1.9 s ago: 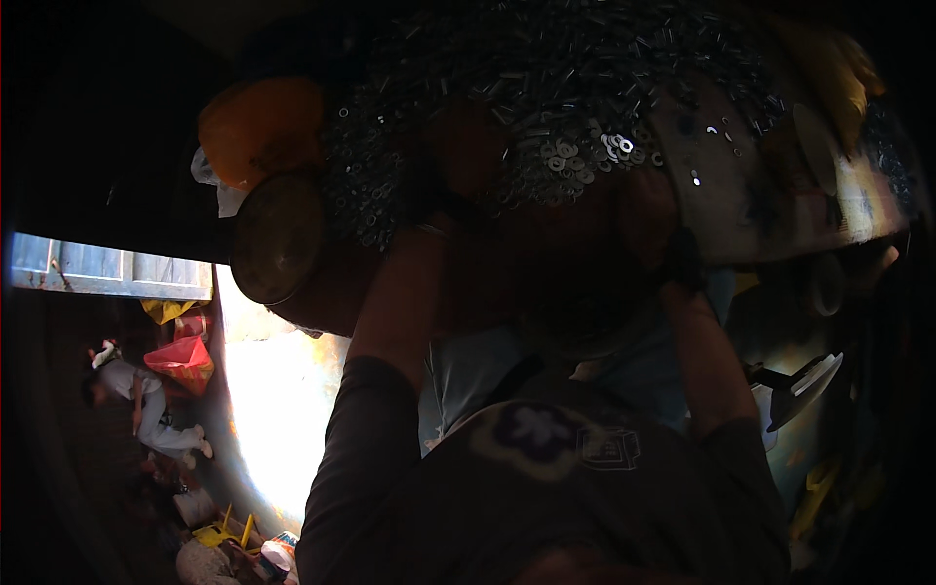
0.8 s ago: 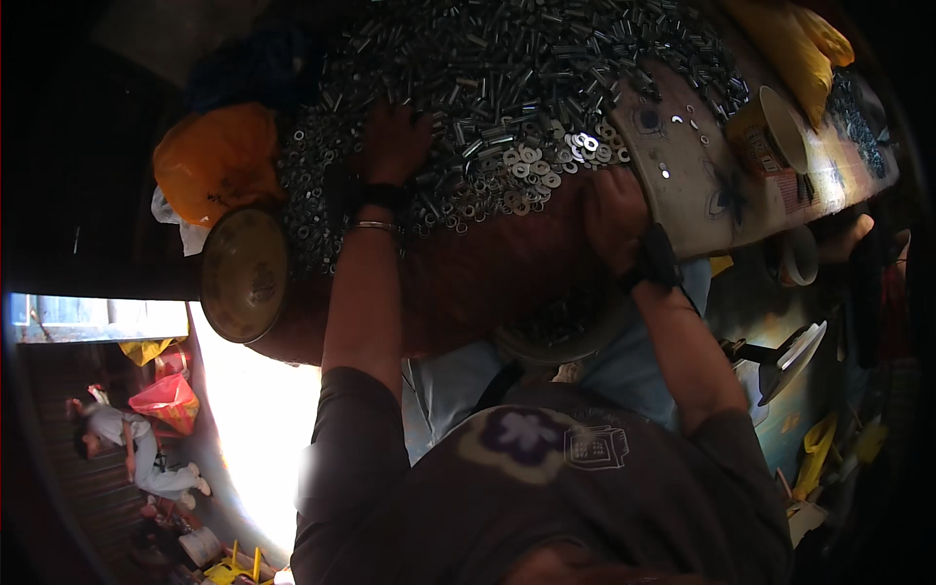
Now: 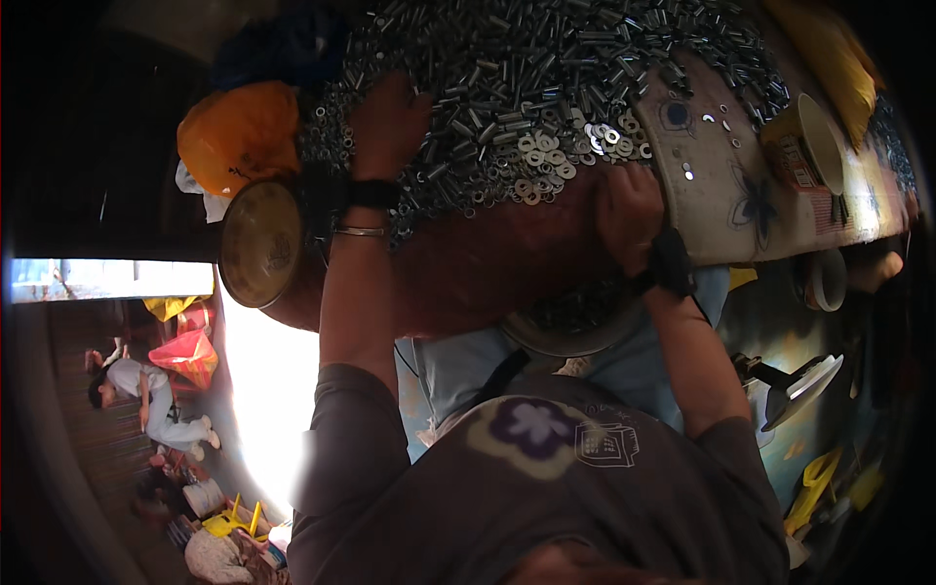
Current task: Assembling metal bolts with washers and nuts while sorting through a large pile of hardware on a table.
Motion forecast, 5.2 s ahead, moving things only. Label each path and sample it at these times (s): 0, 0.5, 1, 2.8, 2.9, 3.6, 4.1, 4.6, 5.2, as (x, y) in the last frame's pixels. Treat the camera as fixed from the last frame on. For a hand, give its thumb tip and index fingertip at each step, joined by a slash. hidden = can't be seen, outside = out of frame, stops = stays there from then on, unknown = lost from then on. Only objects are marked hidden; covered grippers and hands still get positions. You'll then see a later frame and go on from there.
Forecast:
left hand: (423, 93)/(404, 83) (241, 254)/(221, 236) (339, 469)/(332, 466) (458, 84)/(456, 78) (465, 67)/(458, 60) (492, 58)/(459, 26) (479, 76)/(472, 56) (508, 97)/(509, 87) (499, 88)/(494, 67)
right hand: (608, 180)/(607, 175) (598, 162)/(602, 154) (599, 152)/(602, 139) (599, 183)/(601, 181) (598, 185)/(599, 181) (598, 188)/(598, 177) (595, 187)/(598, 182) (616, 149)/(619, 142) (588, 102)/(587, 97)

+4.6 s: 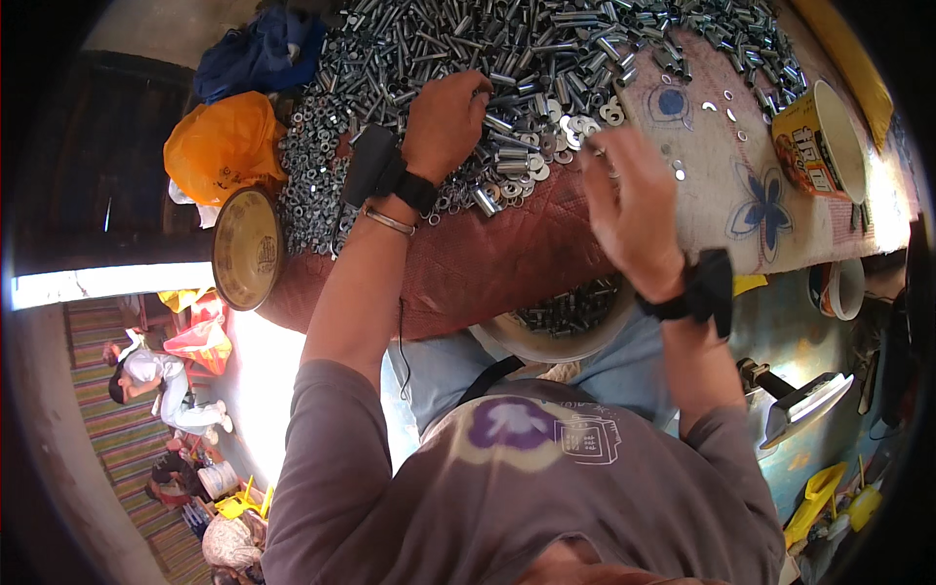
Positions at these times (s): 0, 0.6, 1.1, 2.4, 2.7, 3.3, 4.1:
bunch of metal sleeves and sleeved bolts: hidden hidden (458, 77) (486, 98) (478, 96) (474, 117) (478, 165)
steel bolt: hidden hidden hidden (499, 137) (496, 144) (516, 123) hidden
left hand: (481, 97)/(482, 85) (467, 88)/(462, 65) (465, 87)/(464, 74) (475, 102)/(497, 95) (466, 107)/(481, 94) (477, 120)/(476, 104) (483, 162)/(500, 165)
right hand: (591, 155)/(595, 146) (566, 99)/(566, 93) (552, 104)/(553, 97) (510, 151)/(515, 133) (517, 165)/(519, 156) (542, 137)/(540, 129) (510, 169)/(516, 164)

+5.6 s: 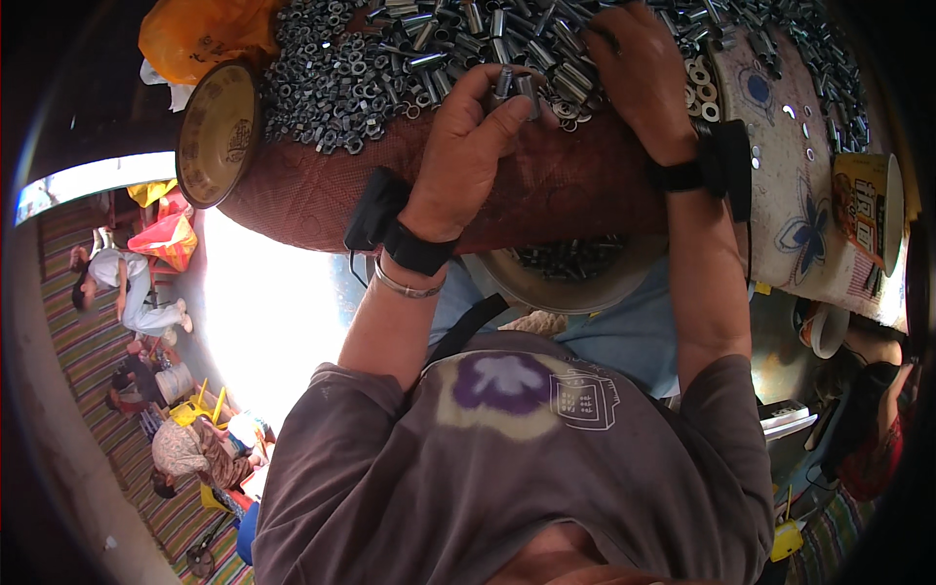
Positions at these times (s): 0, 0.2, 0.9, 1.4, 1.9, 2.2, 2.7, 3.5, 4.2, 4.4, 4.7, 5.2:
bunch of metal sleeves and sleeved bolts: (515, 91) (504, 88) (506, 78) (488, 69) (508, 75) (485, 72) (496, 102) (476, 89) (522, 59) (535, 51) (553, 41) (558, 68)
steel bolt: hidden hidden (575, 71) (561, 84) (559, 76) (550, 91) hidden hidden hidden hidden hidden hidden
steel bolt: hidden hidden hidden hidden hidden hidden hidden hidden hidden (649, 29) (648, 45) (635, 56)
left hand: (527, 100)/(536, 81) (516, 101)/(515, 78) (522, 99)/(512, 76) (511, 82)/(496, 65) (521, 86)/(521, 65) (487, 78)/(492, 62) (504, 101)/(505, 89) (501, 92)/(501, 83) (585, 57)/(566, 38) (577, 57)/(562, 34) (572, 44)/(571, 27) (576, 72)/(583, 55)
right hand: (603, 35)/(608, 32) (607, 58)/(605, 46) (610, 84)/(603, 73) (596, 97)/(588, 88) (594, 94)/(585, 87) (587, 107)/(584, 94) (543, 130)/(551, 118) (584, 75)/(598, 58) (640, 42)/(642, 36) (642, 42)/(642, 25) (653, 41)/(652, 12) (666, 39)/(665, 17)

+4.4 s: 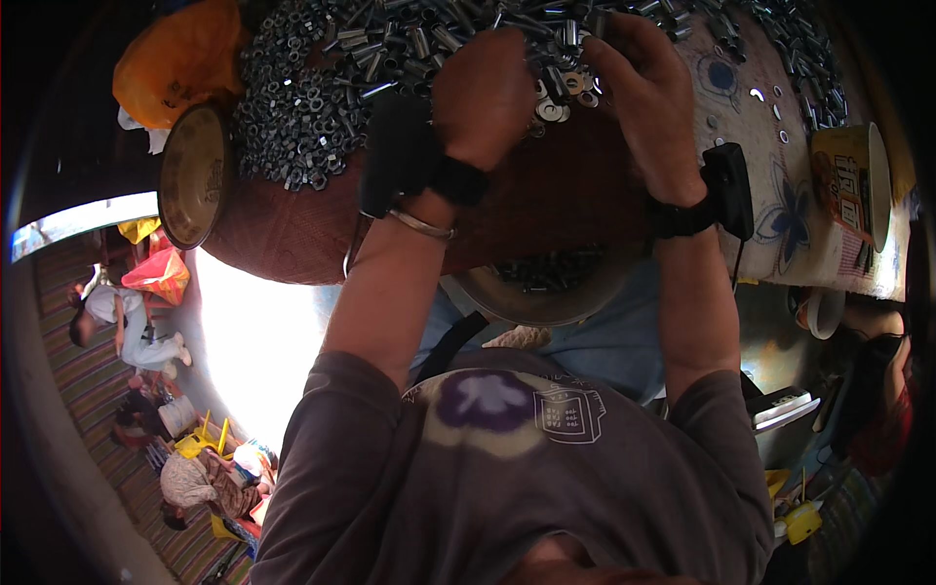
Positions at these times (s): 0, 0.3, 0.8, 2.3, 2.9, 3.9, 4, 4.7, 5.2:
bunch of metal sleeves and sleeved bolts: (479, 69) (497, 56) (502, 84) (432, 172) (427, 161) (349, 178) (348, 177) (363, 169) (369, 173)
steel bolt: (597, 29) (595, 46) (581, 60) hidden hidden hidden hidden hidden hidden
left hand: (529, 68)/(512, 46) (515, 57)/(515, 39) (520, 86)/(527, 67) (451, 162)/(450, 154) (443, 150)/(446, 139) (373, 171)/(370, 161) (369, 171)/(368, 159) (380, 168)/(381, 149) (388, 178)/(386, 160)
right hand: (590, 44)/(589, 26) (599, 42)/(596, 10) (611, 37)/(610, 14) (479, 178)/(503, 164) (523, 117)/(546, 106) (425, 140)/(421, 130) (417, 134)/(413, 127) (444, 124)/(455, 114) (476, 175)/(482, 161)

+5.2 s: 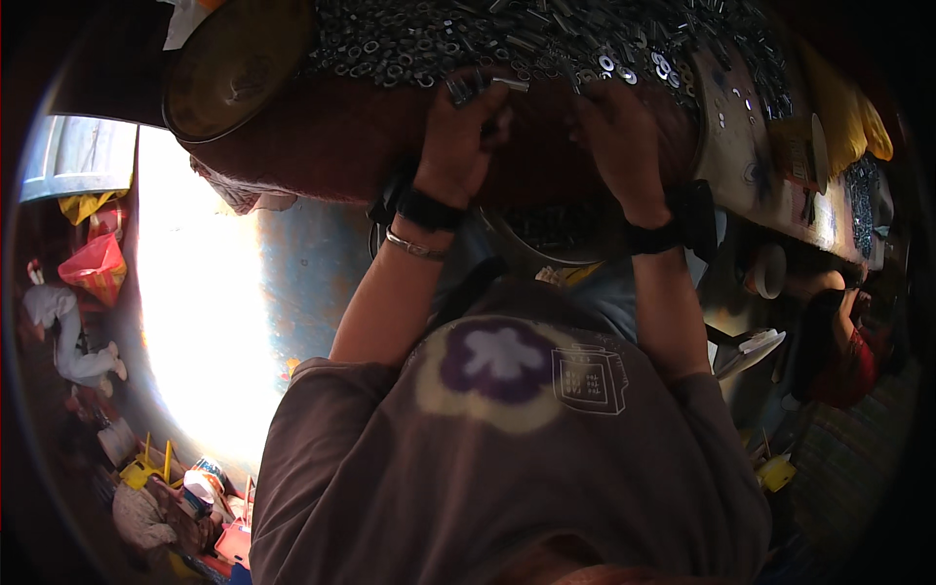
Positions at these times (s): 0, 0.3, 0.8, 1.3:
bunch of metal sleeves and sleeved bolts: (477, 86) (516, 140) (535, 162) (525, 153)
steel bolt: (575, 80) (559, 114) (592, 180) (577, 186)
left hand: (504, 91)/(494, 79) (546, 151)/(541, 140) (556, 171)/(560, 164) (553, 155)/(551, 154)
right hand: (578, 106)/(577, 98) (571, 142)/(574, 134) (607, 209)/(611, 199) (593, 209)/(602, 205)

